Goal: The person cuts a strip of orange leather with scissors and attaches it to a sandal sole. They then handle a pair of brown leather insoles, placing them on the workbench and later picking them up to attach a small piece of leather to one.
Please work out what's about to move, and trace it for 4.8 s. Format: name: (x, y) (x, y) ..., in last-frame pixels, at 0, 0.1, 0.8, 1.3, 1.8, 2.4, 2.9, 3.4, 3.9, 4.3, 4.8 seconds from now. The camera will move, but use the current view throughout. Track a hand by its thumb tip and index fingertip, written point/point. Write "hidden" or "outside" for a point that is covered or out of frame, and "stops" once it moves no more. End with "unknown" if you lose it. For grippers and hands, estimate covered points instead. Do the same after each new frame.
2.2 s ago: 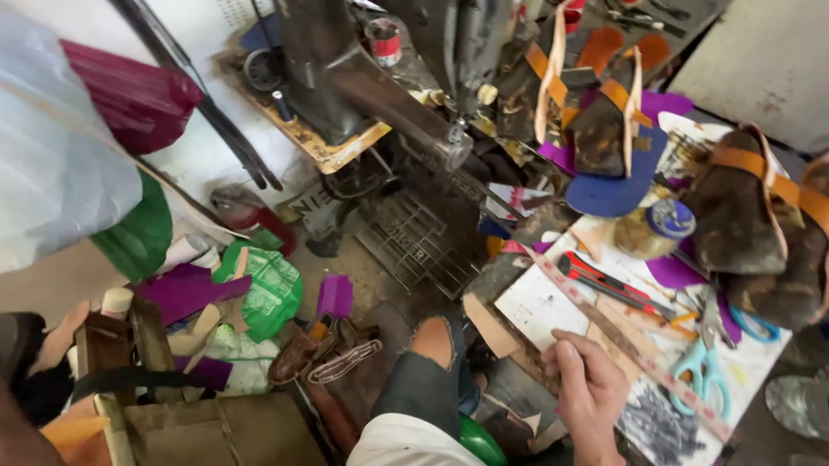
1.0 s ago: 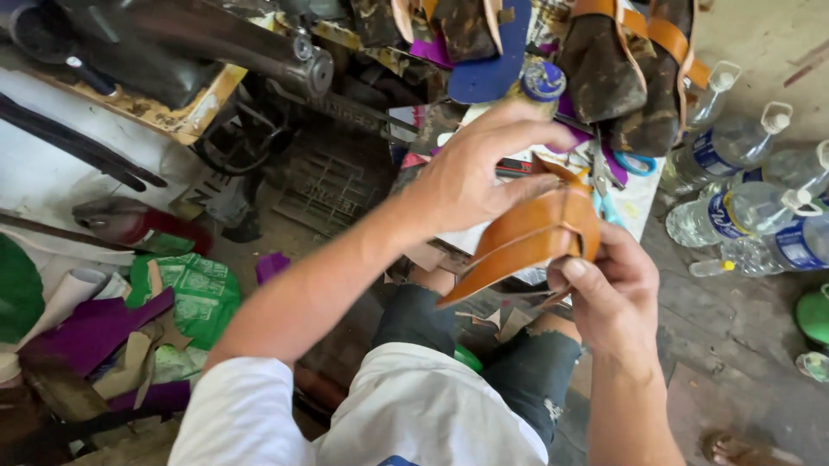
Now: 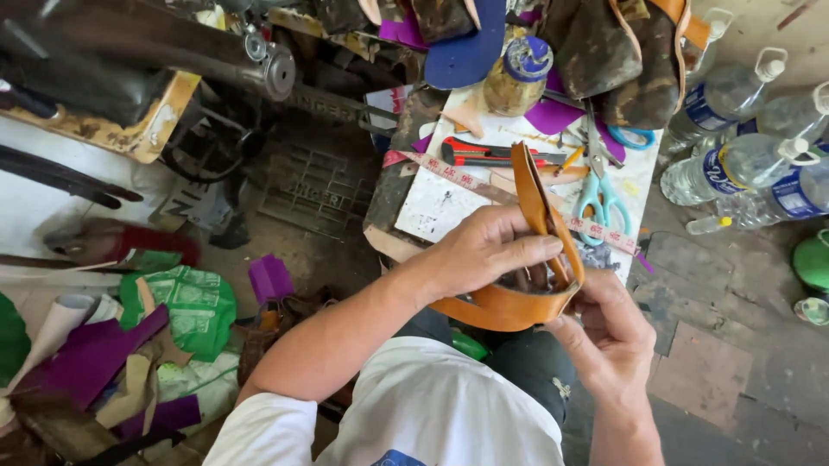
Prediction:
orange Y-shaped leather strap: (563, 278) (557, 275) (552, 287) (547, 357) (570, 433) (569, 275) (503, 296) (509, 299) (497, 285) (533, 294) (566, 324)
orange Y-shaped leather strap: (551, 300) (548, 301) (542, 281) (521, 350) (503, 406) (529, 230) (481, 301) (477, 300) (476, 289) (503, 297) (551, 328)
light blue-handled scissors: (598, 184) (598, 184) (598, 184) (598, 184) (598, 184) (598, 184) (598, 184) (598, 184) (637, 208) (674, 265) (625, 308)
pink measuring tape: (505, 197) (505, 197) (505, 197) (505, 197) (505, 197) (505, 197) (505, 195) (475, 213) stops
left hand: (557, 248)/(569, 247) (554, 244)/(569, 234) (530, 284)/(514, 303) (500, 369)/(457, 357) (468, 400)/(422, 398) (565, 258)/(549, 247) (520, 231)/(527, 227) (518, 229)/(523, 227) (511, 196)/(534, 208) (544, 209)/(563, 211) (628, 269)/(624, 264)
right hand: (550, 321)/(563, 274) (545, 314)/(555, 284) (586, 304)/(564, 318) (618, 388)/(600, 374) (714, 447)/(691, 415) (555, 299)/(564, 288) (624, 249)/(632, 228) (600, 231)/(609, 234) (640, 251)/(640, 224) (645, 341)/(626, 274) (602, 355)/(583, 326)

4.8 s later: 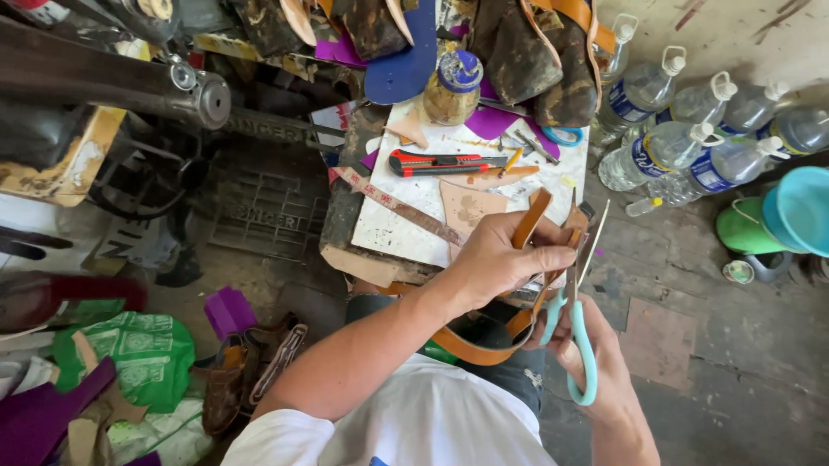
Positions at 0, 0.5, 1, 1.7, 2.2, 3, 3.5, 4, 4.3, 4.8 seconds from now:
orange Y-shaped leather strap: (525, 317) (516, 325) (516, 330) (517, 335) (523, 332) (522, 333) (530, 323) (602, 211) (499, 132) (451, 144)
orange Y-shaped leather strap: (512, 324) (504, 335) (509, 340) (511, 342) (522, 337) (518, 337) (516, 310) (423, 271) (268, 368) (461, 352)
light blue-handled scissors: (573, 295) (574, 292) (573, 303) (570, 312) (566, 315) (572, 309) (601, 308) (640, 63) (478, 30) (662, 116)
left hand: (572, 258)/(568, 254) (568, 273)/(561, 270) (571, 276)/(560, 273) (573, 279)/(554, 277) (577, 267)/(565, 279) (576, 271)/(560, 282) (572, 252)/(562, 265) (431, 236)/(449, 232) (200, 306)/(227, 289) (488, 283)/(507, 259)
right hand: (560, 342)/(542, 317) (560, 346)/(544, 314) (555, 353)/(543, 318) (541, 352)/(548, 317) (537, 352)/(546, 317) (543, 347)/(548, 318) (535, 324)/(573, 292) (608, 126)/(646, 86) (465, 77)/(485, 48) (580, 139)/(614, 118)

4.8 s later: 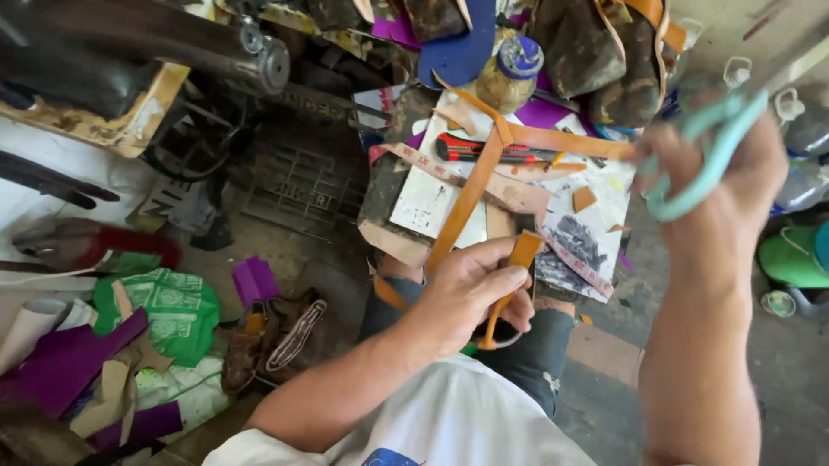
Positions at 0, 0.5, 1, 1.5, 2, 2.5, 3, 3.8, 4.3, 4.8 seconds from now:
orange Y-shaped leather strap: (490, 339) (548, 335) (548, 339) (548, 337) (551, 343) (551, 349) (515, 328) (445, 241) (529, 196) (537, 197)
light blue-handled scissors: (738, 116) (602, 308) (593, 304) (589, 310) (601, 311) (612, 314) (661, 246) (563, 138) stops
left hand: (525, 273)/(546, 252) (570, 254)/(575, 245) (591, 264)/(586, 261) (592, 264)/(587, 260) (605, 274)/(593, 283) (611, 283)/(600, 292) (514, 249)/(520, 251) (430, 74)/(443, 89) (487, 89)/(495, 85) (536, 220)/(537, 211)
right hand: (641, 136)/(681, 117) (584, 361)/(565, 319) (568, 355)/(556, 323) (553, 352)/(560, 336) (557, 353)/(565, 310) (561, 350)/(574, 313) (613, 284)/(647, 247) (636, 156)/(596, 139) (577, 204)/(561, 203) (559, 235)/(530, 264)

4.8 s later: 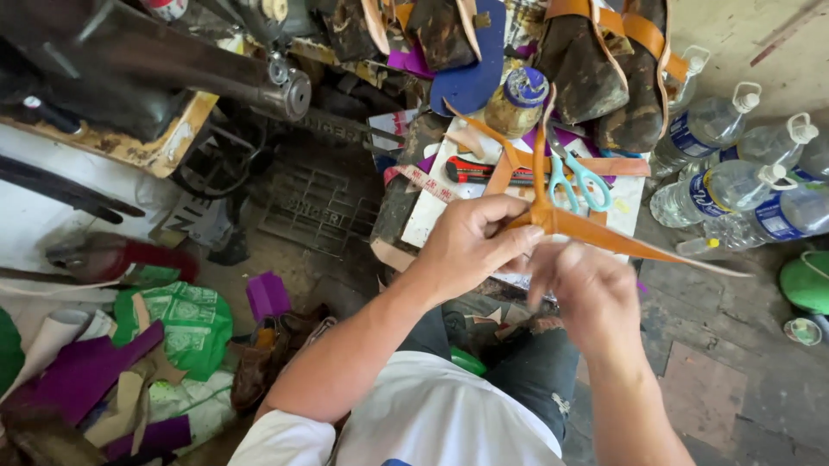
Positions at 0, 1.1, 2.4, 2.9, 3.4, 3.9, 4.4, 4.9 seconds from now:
orange Y-shaped leather strap: (510, 155) (510, 155) (510, 155) (510, 155) (514, 160) (566, 155) (639, 178) (686, 193)
orange Y-shaped leather strap: (541, 216) (583, 308) (613, 275) (564, 52) (540, 59) stops
left hand: (542, 238)/(544, 230) (564, 261)/(560, 276) (554, 265)/(549, 258) (488, 101)/(504, 84) (481, 132)/(489, 126) (476, 192)/(472, 155) (553, 231)/(562, 195) (571, 229)/(571, 222)
right hand: (565, 253)/(536, 281) (611, 318)/(596, 332) (610, 274)/(618, 286) (592, 63)/(600, 56) (511, 160)/(506, 147) (565, 156)/(562, 129) (667, 171)/(687, 147) (713, 190)/(749, 161)

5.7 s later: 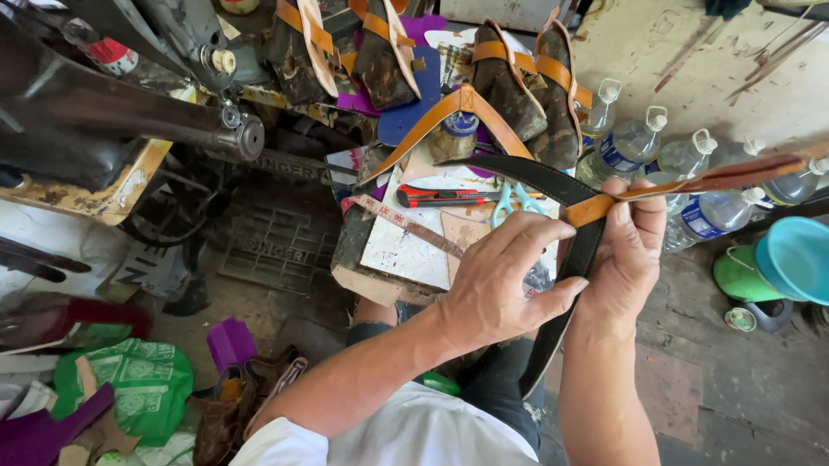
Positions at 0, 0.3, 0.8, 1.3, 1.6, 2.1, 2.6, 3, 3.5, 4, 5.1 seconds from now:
orange Y-shaped leather strap: (589, 210) (591, 212) (567, 225) (524, 220) (516, 229) (512, 235) (511, 286) (513, 286) (508, 238) stops
left hand: (578, 284)/(577, 222) (577, 284)/(586, 217) (545, 282)/(556, 221) (499, 228)/(519, 222) (511, 243)/(516, 244) (501, 247)/(502, 241) (476, 264)/(480, 296) (482, 269)/(480, 296) (500, 259)/(490, 237) (498, 249)/(488, 270) (500, 268)/(503, 257)
right hand: (619, 208)/(636, 188) (609, 215)/(624, 196) (591, 229)/(618, 230) (546, 251)/(550, 228) (531, 254)/(541, 235) (529, 259)/(542, 244) (552, 260)/(560, 269) (550, 270)/(563, 269) (544, 259)/(540, 244) (529, 268)/(524, 256) (520, 257)/(518, 263)

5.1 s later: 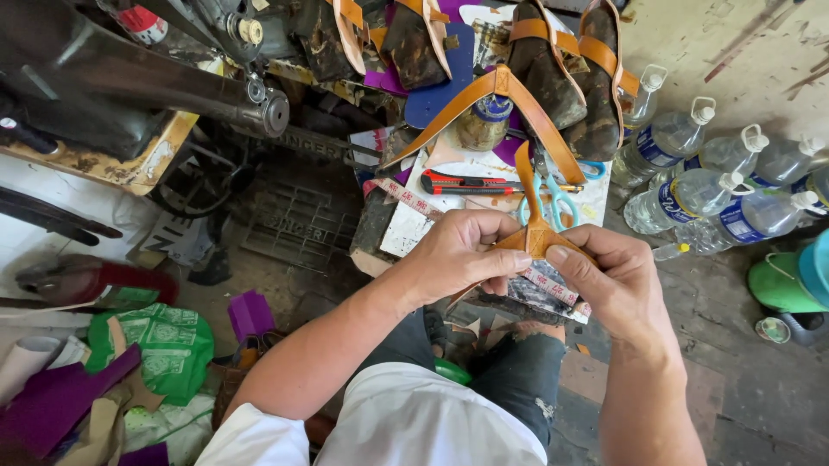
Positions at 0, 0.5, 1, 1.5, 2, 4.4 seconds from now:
orange Y-shaped leather strap: (538, 237) (536, 237) (524, 200) (552, 164) (542, 141) (498, 130)
left hand: (529, 262)/(532, 250) (522, 270)/(530, 248) (493, 219)/(500, 217) (441, 221)/(455, 209) (428, 217)/(457, 192) (462, 215)/(462, 219)
right hand: (550, 251)/(547, 257) (557, 247)/(546, 257) (580, 243)/(571, 239) (598, 206)/(594, 206) (593, 193)/(582, 187) (511, 271)/(519, 276)

